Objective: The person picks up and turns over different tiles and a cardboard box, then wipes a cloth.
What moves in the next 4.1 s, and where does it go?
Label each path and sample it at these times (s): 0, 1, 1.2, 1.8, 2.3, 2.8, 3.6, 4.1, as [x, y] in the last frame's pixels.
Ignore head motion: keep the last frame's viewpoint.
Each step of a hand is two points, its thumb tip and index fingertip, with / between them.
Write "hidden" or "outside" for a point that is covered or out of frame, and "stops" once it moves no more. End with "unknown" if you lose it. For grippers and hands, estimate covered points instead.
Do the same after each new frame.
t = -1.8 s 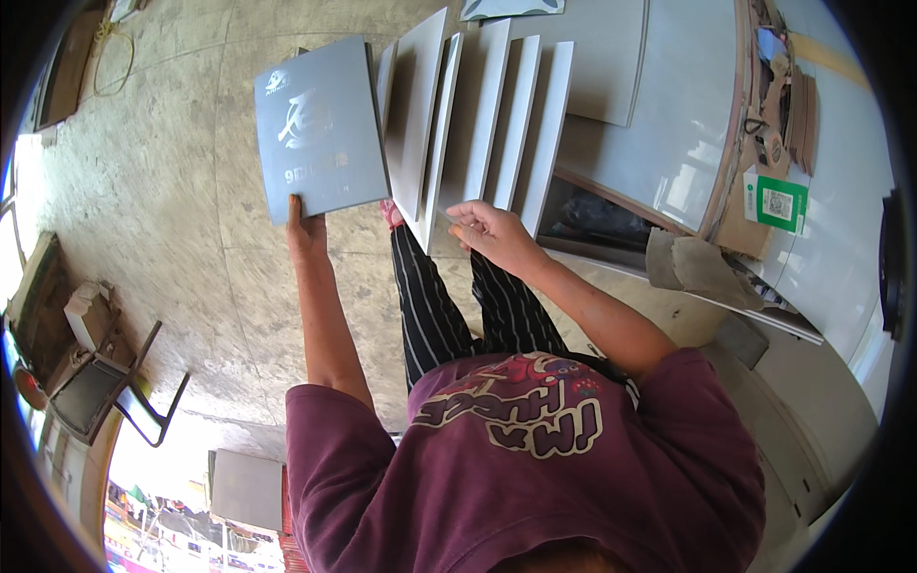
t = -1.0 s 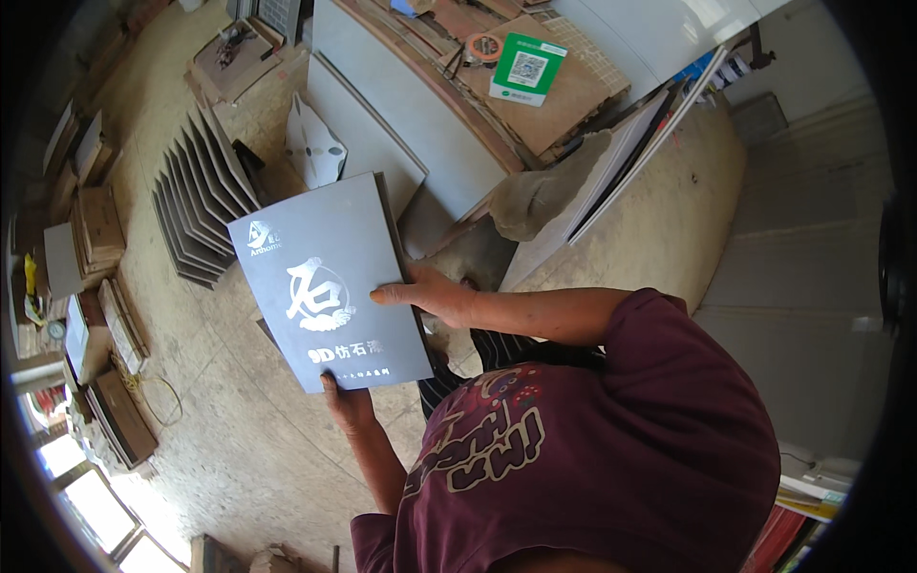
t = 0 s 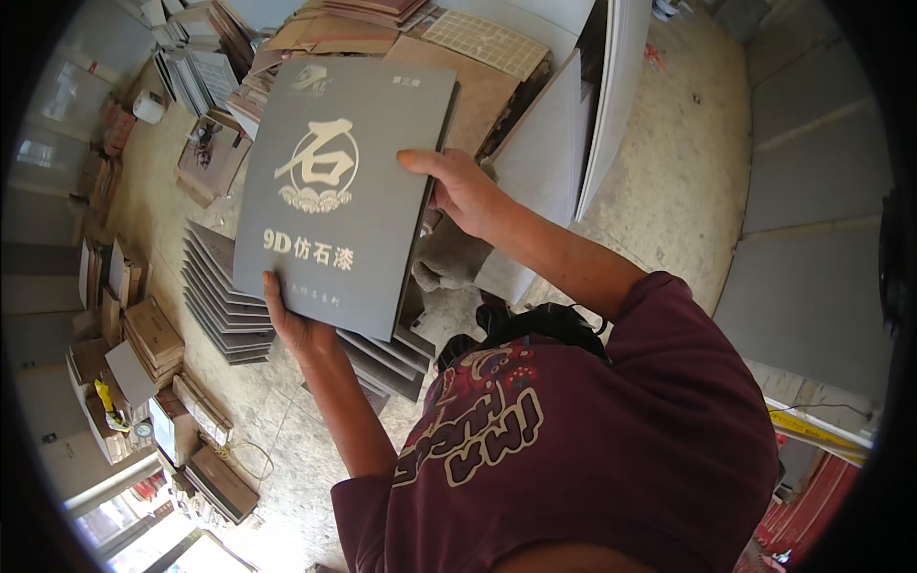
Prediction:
grey sample book with white Chinese lettering: [342, 193] [432, 16] [444, 21] [451, 45] [446, 55] [451, 57] [455, 64] [455, 64]
grey-brown cloth: [453, 251] [453, 251] [453, 251] [453, 251] [453, 251] [453, 251] [460, 237] [463, 227]
left hand: [267, 277]/[279, 247] [334, 31]/[344, 32] [341, 35]/[342, 41] [333, 80]/[324, 83] [340, 150]/[332, 145] [386, 209]/[384, 197] [410, 236]/[431, 241] [417, 234]/[415, 237]
right hand: [407, 156]/[390, 162] [514, 5]/[502, 11] [505, 24]/[498, 28] [482, 62]/[481, 66] [469, 81]/[461, 92] [457, 90]/[459, 98] [448, 183]/[470, 173] [455, 176]/[467, 172]

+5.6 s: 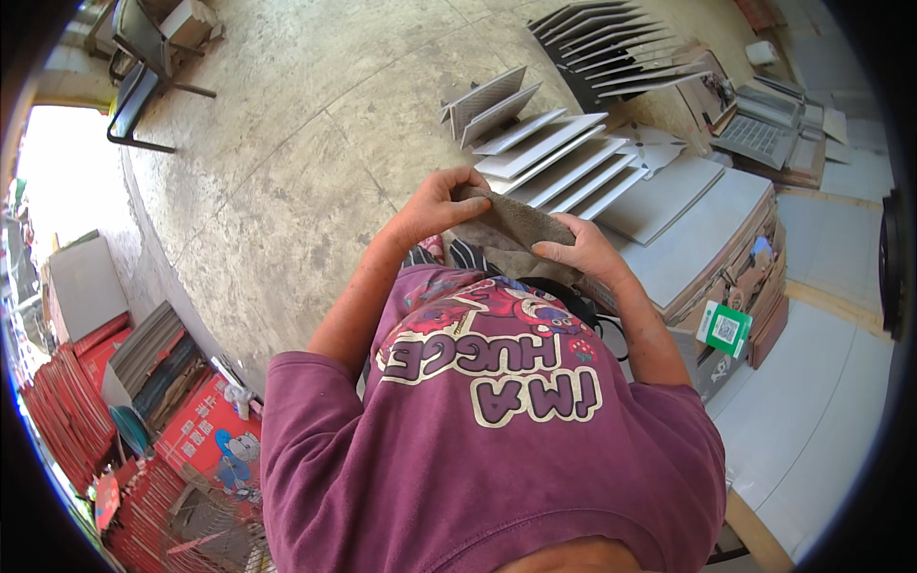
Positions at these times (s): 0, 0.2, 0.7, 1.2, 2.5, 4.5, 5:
grey-brown cloth: [513, 223] [501, 219] [489, 212] [398, 167] [230, 28] hidden hidden
left hand: [487, 206]/[486, 198] [461, 209]/[459, 198] [467, 245]/[456, 236] [381, 168]/[385, 164] [220, 71]/[222, 73] unknown
right hand: [537, 249]/[537, 227] [526, 235]/[527, 214] [510, 214]/[496, 193] [420, 176]/[404, 140] outside unknown

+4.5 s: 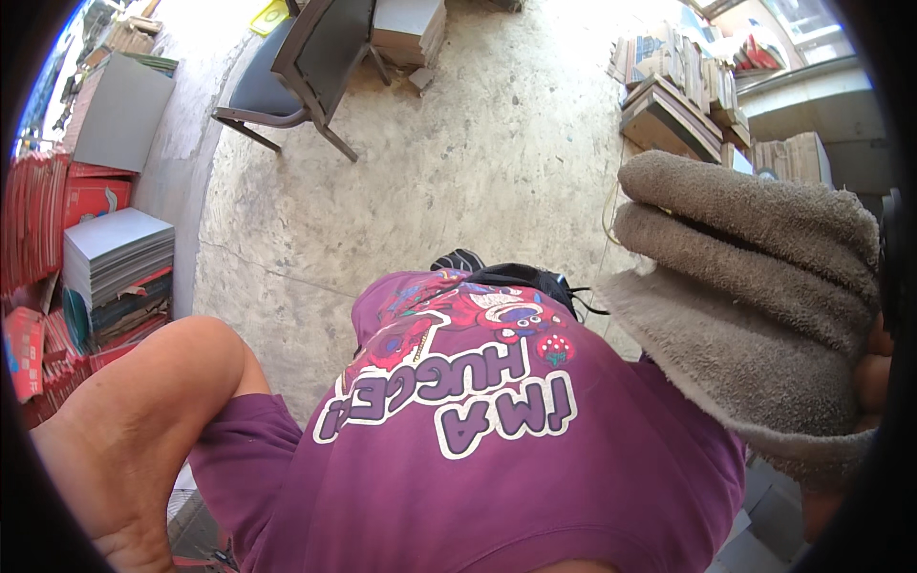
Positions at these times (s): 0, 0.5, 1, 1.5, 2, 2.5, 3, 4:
grey-brown cloth: [745, 301] [647, 151] outside outside outside outside [331, 44] [346, 53]

